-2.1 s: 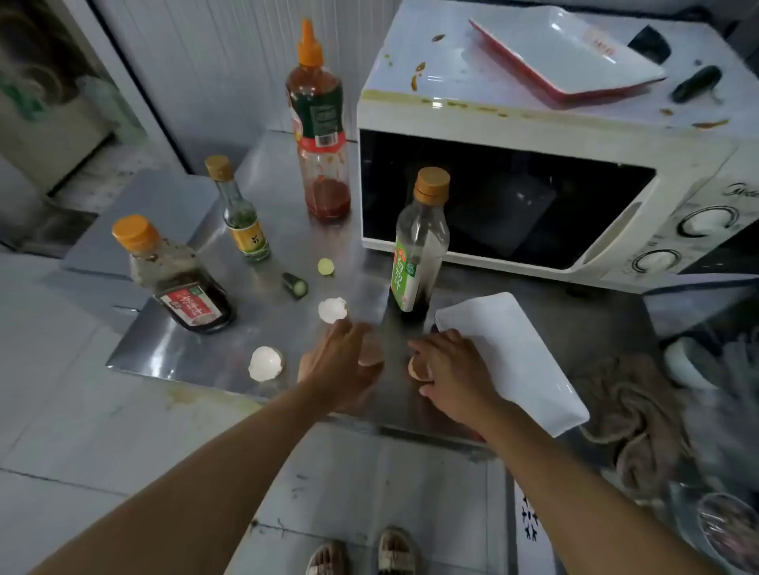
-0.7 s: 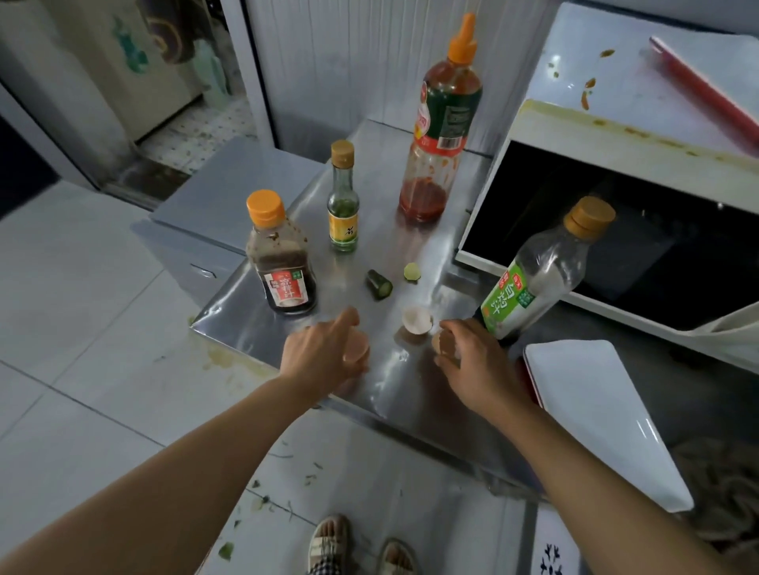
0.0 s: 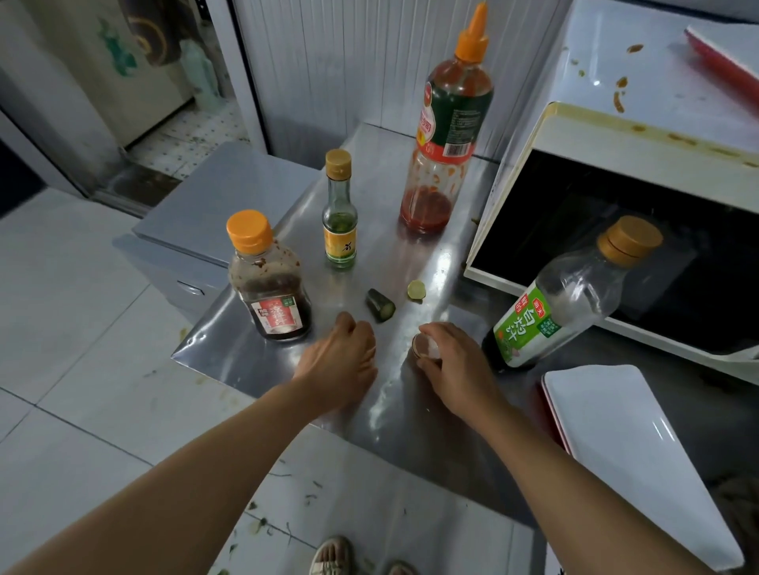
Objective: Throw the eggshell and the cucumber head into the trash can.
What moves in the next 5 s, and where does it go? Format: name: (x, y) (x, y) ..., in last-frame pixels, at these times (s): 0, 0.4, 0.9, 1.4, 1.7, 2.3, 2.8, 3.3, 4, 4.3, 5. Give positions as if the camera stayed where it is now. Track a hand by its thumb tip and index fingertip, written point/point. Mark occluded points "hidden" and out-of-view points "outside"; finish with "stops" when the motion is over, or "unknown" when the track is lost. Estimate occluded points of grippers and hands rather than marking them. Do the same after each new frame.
brown eggshell half: hidden hidden hidden (391, 344) (415, 365) (490, 534) outside hidden hidden hidden hidden
brown eggshell half: (426, 345) (426, 345) (436, 348) (468, 347) (515, 361) outside hidden hidden hidden hidden hidden
eggshell half, white inside: hidden hidden hidden hidden (415, 378) (483, 550) outside hidden hidden hidden hidden
eggshell half, white inside: (421, 346) (422, 346) (431, 349) (464, 350) (512, 367) outside hidden hidden hidden hidden hidden
left hand: (375, 362)/(367, 339) (375, 355)/(367, 333) (382, 360)/(373, 333) (408, 367)/(389, 335) (439, 393)/(416, 341) (504, 570)/(500, 480) outside unknown
right hand: (423, 356)/(422, 329) (421, 354)/(423, 329) (431, 356)/(431, 327) (465, 358)/(465, 325) (508, 373)/(503, 333) outside/(659, 555) unknown

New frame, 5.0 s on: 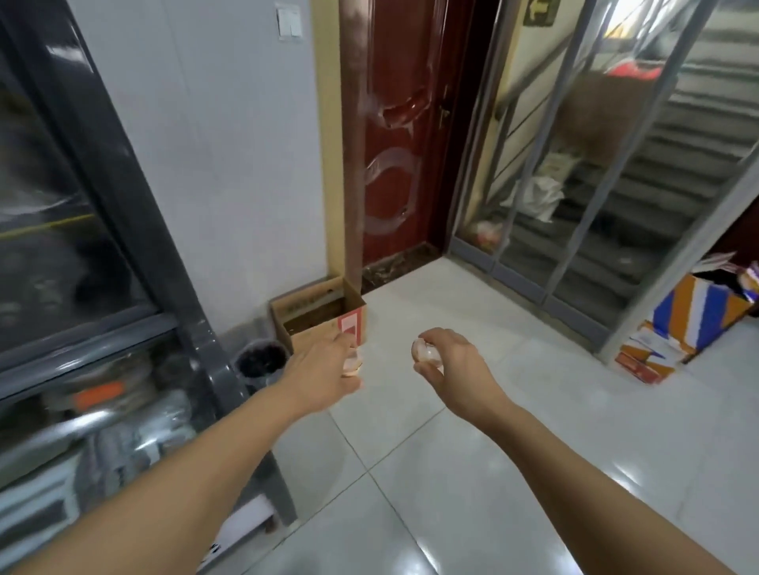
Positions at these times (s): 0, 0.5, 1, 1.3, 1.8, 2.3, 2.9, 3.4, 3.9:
brown eggshell half: (352, 360) (374, 298) (322, 263) (298, 252) (277, 271) (263, 324) (261, 363) (265, 364) (273, 333)
brown eggshell half: (425, 352) (428, 277) (361, 236) (323, 224) (292, 246) (275, 304) (268, 347) (270, 357) (277, 328)
eggshell half, white inside: (351, 366) (376, 301) (324, 264) (305, 267) (279, 272) (265, 324) (263, 363) (266, 364) hidden
eggshell half, white inside: (420, 353) (424, 279) (358, 238) (322, 226) (291, 248) (275, 305) (268, 348) (270, 358) hidden
left hand: (366, 375)/(360, 340) (387, 304)/(378, 283) (334, 267)/(321, 257) (307, 250)/(296, 251) (284, 270)/(271, 269) (268, 322)/(257, 322) (268, 362)/(256, 362) (268, 365)/(254, 364) (271, 336)/(256, 335)
right hand: (416, 360)/(417, 341) (421, 281)/(419, 268) (360, 240)/(354, 233) (324, 228)/(317, 223) (292, 249)/(283, 246) (276, 306)/(271, 304) (268, 349)/(263, 346) (269, 357)/(260, 354) (279, 328)/(265, 324)

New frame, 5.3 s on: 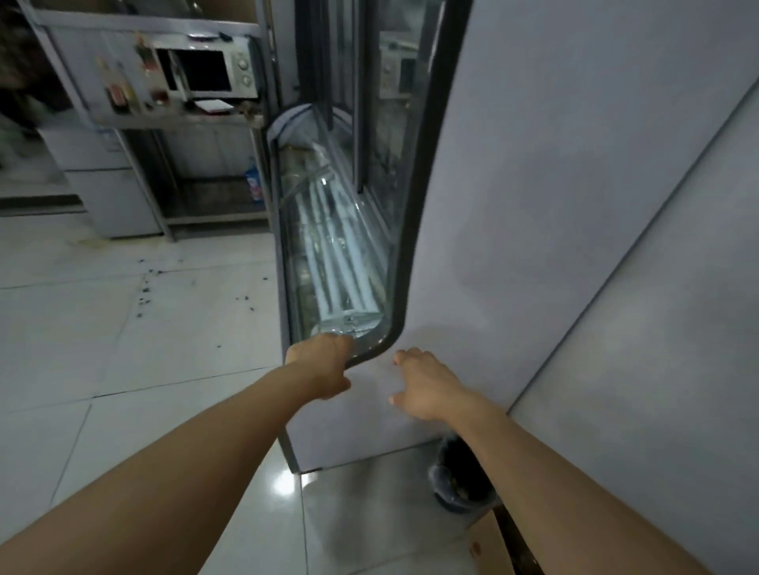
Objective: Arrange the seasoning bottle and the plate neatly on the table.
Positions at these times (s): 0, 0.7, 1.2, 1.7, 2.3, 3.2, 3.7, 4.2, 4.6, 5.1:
left hand: (348, 377)/(348, 346) (10, 336)/(13, 303) (12, 233)/(10, 212) (63, 159)/(62, 146) (129, 103)/(130, 92) (136, 77)/(135, 68) (139, 85)/(139, 80) (150, 101)/(152, 96) (154, 104)/(157, 104) (153, 104)/(151, 104)
right hand: (388, 395)/(395, 358) (77, 323)/(98, 280) (57, 217)/(71, 195) (96, 153)/(105, 135) (155, 103)/(163, 92) (158, 73)/(164, 67) (159, 80)/(160, 75) (163, 95)/(164, 91) (165, 99)/(164, 96) (164, 107)/(161, 102)

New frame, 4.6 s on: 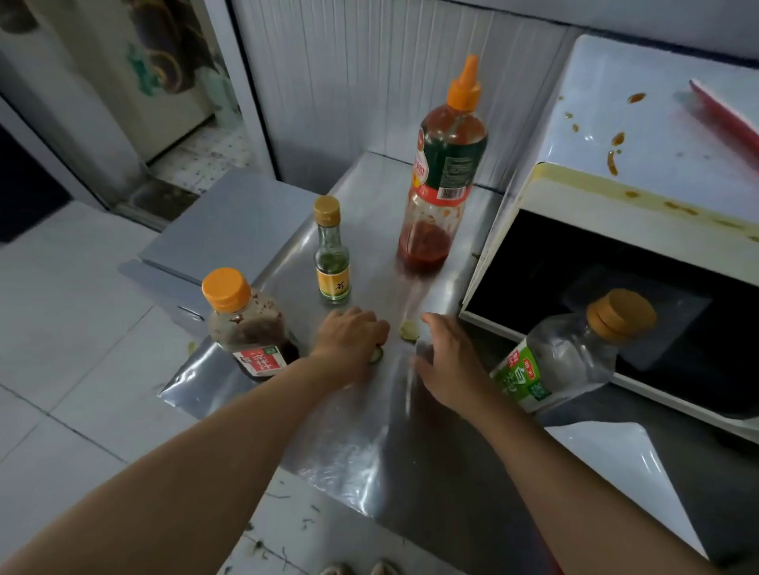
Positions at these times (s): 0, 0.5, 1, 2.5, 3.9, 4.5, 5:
short cucumber end: (374, 353) (364, 342) (364, 338) outside outside outside outside
small pale cucumber tip: (409, 332) (410, 331) (417, 335) outside outside outside outside
left hand: (374, 343)/(383, 333) (368, 342)/(365, 326) (371, 342)/(363, 322) outside outside outside outside
right hand: (415, 351)/(422, 313) (403, 344)/(401, 310) (418, 337)/(417, 335) outside outside outside outside

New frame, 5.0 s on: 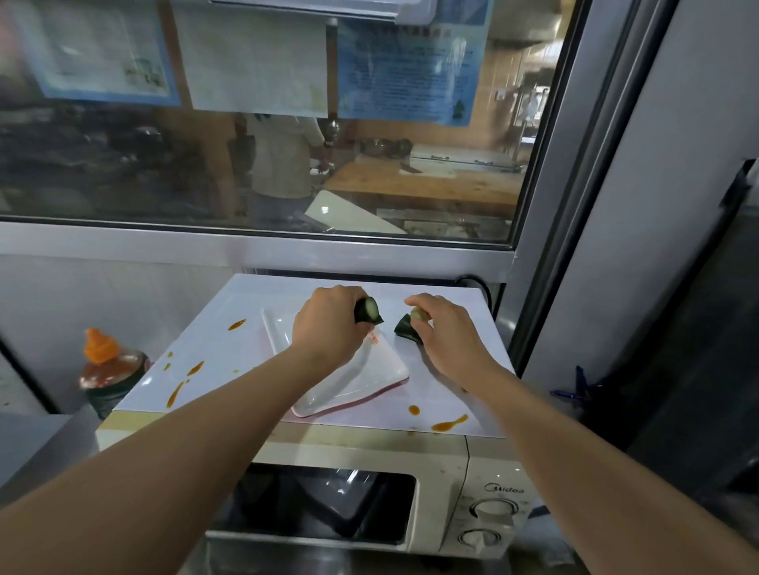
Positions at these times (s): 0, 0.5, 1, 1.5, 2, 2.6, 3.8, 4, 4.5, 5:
short cucumber end: (366, 309) (363, 310) (367, 309) (374, 314) (426, 373) outside hidden hidden hidden hidden
small pale cucumber tip: (419, 315) (422, 317) (417, 316) (435, 315) (513, 368) outside hidden hidden hidden hidden
slender dark cucumber end: (375, 320) (371, 320) (375, 320) (385, 327) (441, 396) outside hidden hidden hidden hidden
wide dark cucumber end: (408, 328) (409, 324) (411, 325) (425, 321) (498, 378) outside hidden hidden hidden hidden
left hand: (365, 314)/(368, 308) (363, 315)/(363, 307) (368, 314)/(366, 306) (378, 322)/(375, 310) (430, 389)/(431, 372) outside unknown
right hand: (418, 315)/(407, 301) (413, 324)/(410, 303) (406, 332)/(404, 305) (428, 326)/(421, 306) (498, 382)/(491, 347) outside unknown

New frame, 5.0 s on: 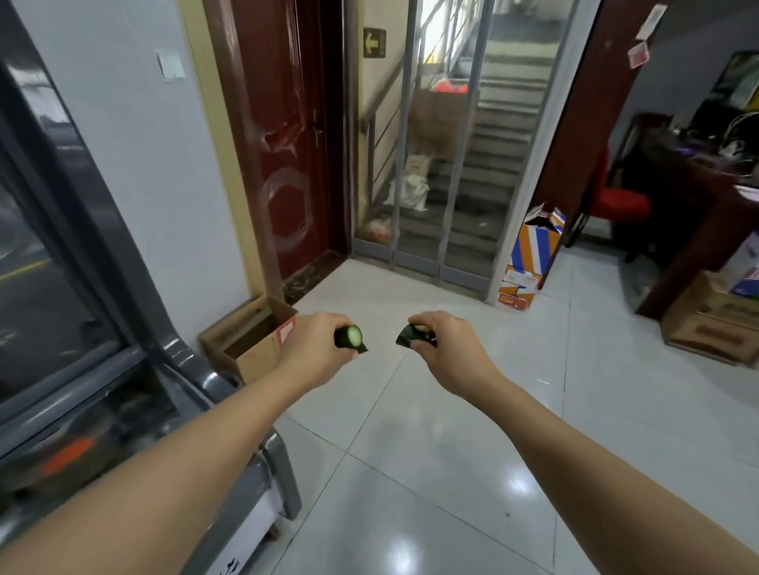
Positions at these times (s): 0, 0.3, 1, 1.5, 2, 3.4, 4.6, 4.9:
short cucumber end: (349, 337) (357, 265) (294, 220) (241, 220) (212, 262) hidden hidden hidden
small pale cucumber tip: (422, 328) (409, 252) (326, 204) (262, 202) (223, 240) hidden hidden hidden
slender dark cucumber end: (361, 349) (366, 272) (302, 223) (248, 221) (219, 261) hidden hidden hidden
wide dark cucumber end: (412, 337) (402, 258) (323, 209) (262, 207) (224, 243) hidden hidden hidden
left hand: (357, 350)/(358, 338) (362, 275)/(364, 268) (301, 224)/(299, 219) (248, 224)/(245, 222) (220, 261)/(213, 263) (216, 396)/(204, 399) (189, 262)/(171, 265) (205, 252)/(185, 256)
right hand: (415, 338)/(410, 322) (404, 257)/(400, 249) (324, 208)/(318, 204) (263, 205)/(256, 204) (224, 241)/(215, 243) (220, 382)/(205, 388) (196, 253)/(177, 258) (208, 243)/(181, 247)

